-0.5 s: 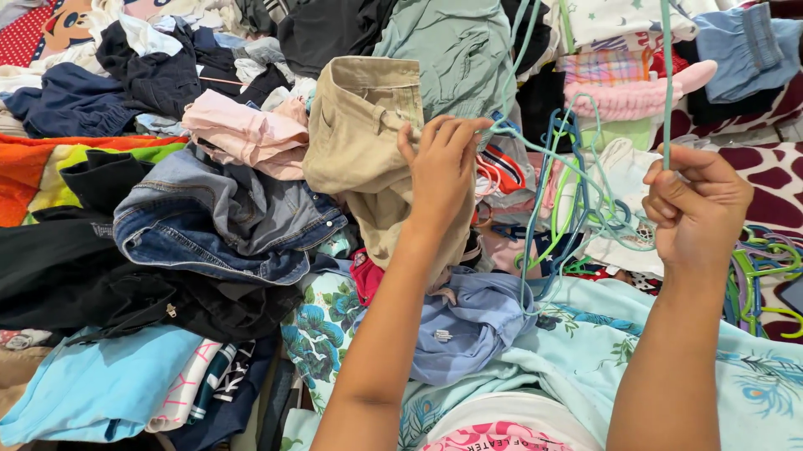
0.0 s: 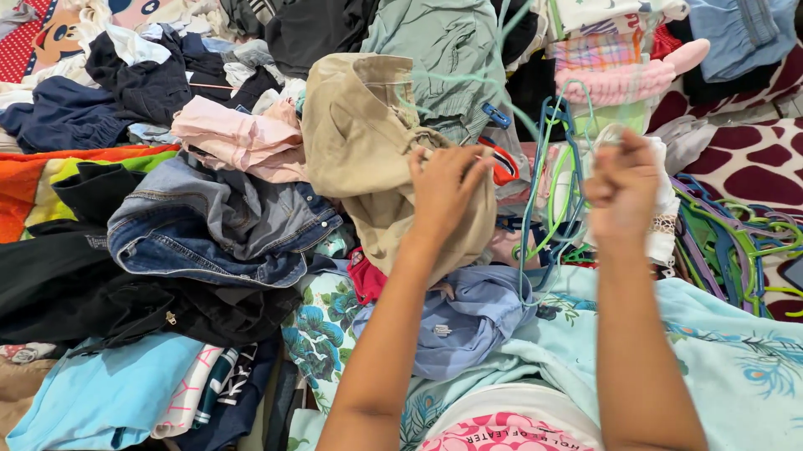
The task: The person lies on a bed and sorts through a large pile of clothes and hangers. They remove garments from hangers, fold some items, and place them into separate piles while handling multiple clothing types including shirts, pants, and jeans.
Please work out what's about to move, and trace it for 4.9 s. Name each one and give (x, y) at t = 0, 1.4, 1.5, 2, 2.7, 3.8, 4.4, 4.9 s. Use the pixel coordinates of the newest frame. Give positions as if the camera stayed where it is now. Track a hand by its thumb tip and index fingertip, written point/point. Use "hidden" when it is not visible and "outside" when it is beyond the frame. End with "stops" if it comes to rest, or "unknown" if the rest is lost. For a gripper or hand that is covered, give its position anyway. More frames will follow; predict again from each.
khaki shorts: (383, 163) (343, 148) (296, 144) (239, 142) (252, 158) stops
sage green shorts: (439, 63) (439, 63) (439, 63) (439, 63) (421, 110) (412, 143) (406, 140) (389, 138)
thin teal hanger: (527, 88) (567, 175) (569, 176) (574, 181) stops
thin cream hanger: hidden (436, 181) (436, 181) (436, 181) (527, 112) (488, 132) (448, 131) (365, 121)
blue clothespin: (496, 115) (496, 115) (496, 115) (489, 108) (495, 190) hidden hidden hidden
blue clothespin: hidden hidden hidden hidden (390, 221) (574, 213) (617, 225) hidden
left hand: (487, 164)/(481, 153) (334, 153)/(316, 121) (258, 129)/(225, 103) (309, 165)/(297, 126) (468, 153)/(476, 134) (464, 176)/(468, 151) (433, 182)/(430, 169) (412, 206)/(404, 185)
right hand: (606, 156)/(627, 131) (602, 188)/(614, 178) (598, 187)/(609, 180) (512, 113)/(507, 114) (531, 178)/(509, 166) (566, 237)/(575, 217) (620, 245)/(624, 222) (503, 203)/(501, 189)

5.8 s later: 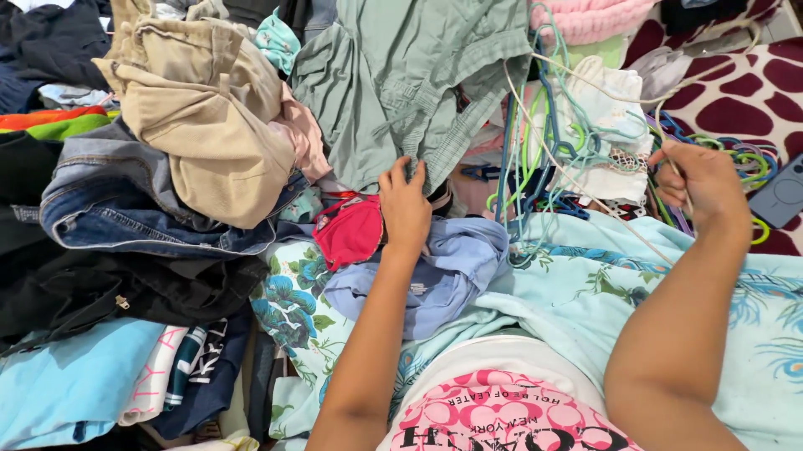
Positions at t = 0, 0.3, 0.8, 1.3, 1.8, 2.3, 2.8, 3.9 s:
sage green shorts: (401, 81) (403, 60) (194, 60) (341, 52) (341, 52) (341, 52) (341, 52) (274, 35)
thin cream hanger: (596, 144) (555, 165) (549, 154) hidden hidden hidden hidden hidden
bunch of blue and green hangers: (537, 150) (537, 150) (537, 150) (556, 144) (795, 112) (775, 146) (742, 141) (681, 153)
left hand: (416, 194)/(421, 163) (343, 116)/(351, 96) (42, 135)/(26, 108) (425, 195)/(410, 160) (418, 198)/(411, 166) (421, 193)/(417, 164) (428, 188)/(418, 158) (285, 122)/(258, 79)
right hand: (666, 148)/(656, 163) (613, 176)/(603, 190) (571, 169)/(575, 174) (526, 181)/(527, 180) (720, 121)/(750, 121) (737, 186)/(772, 177) (733, 170)/(764, 163) (441, 25)/(463, 7)

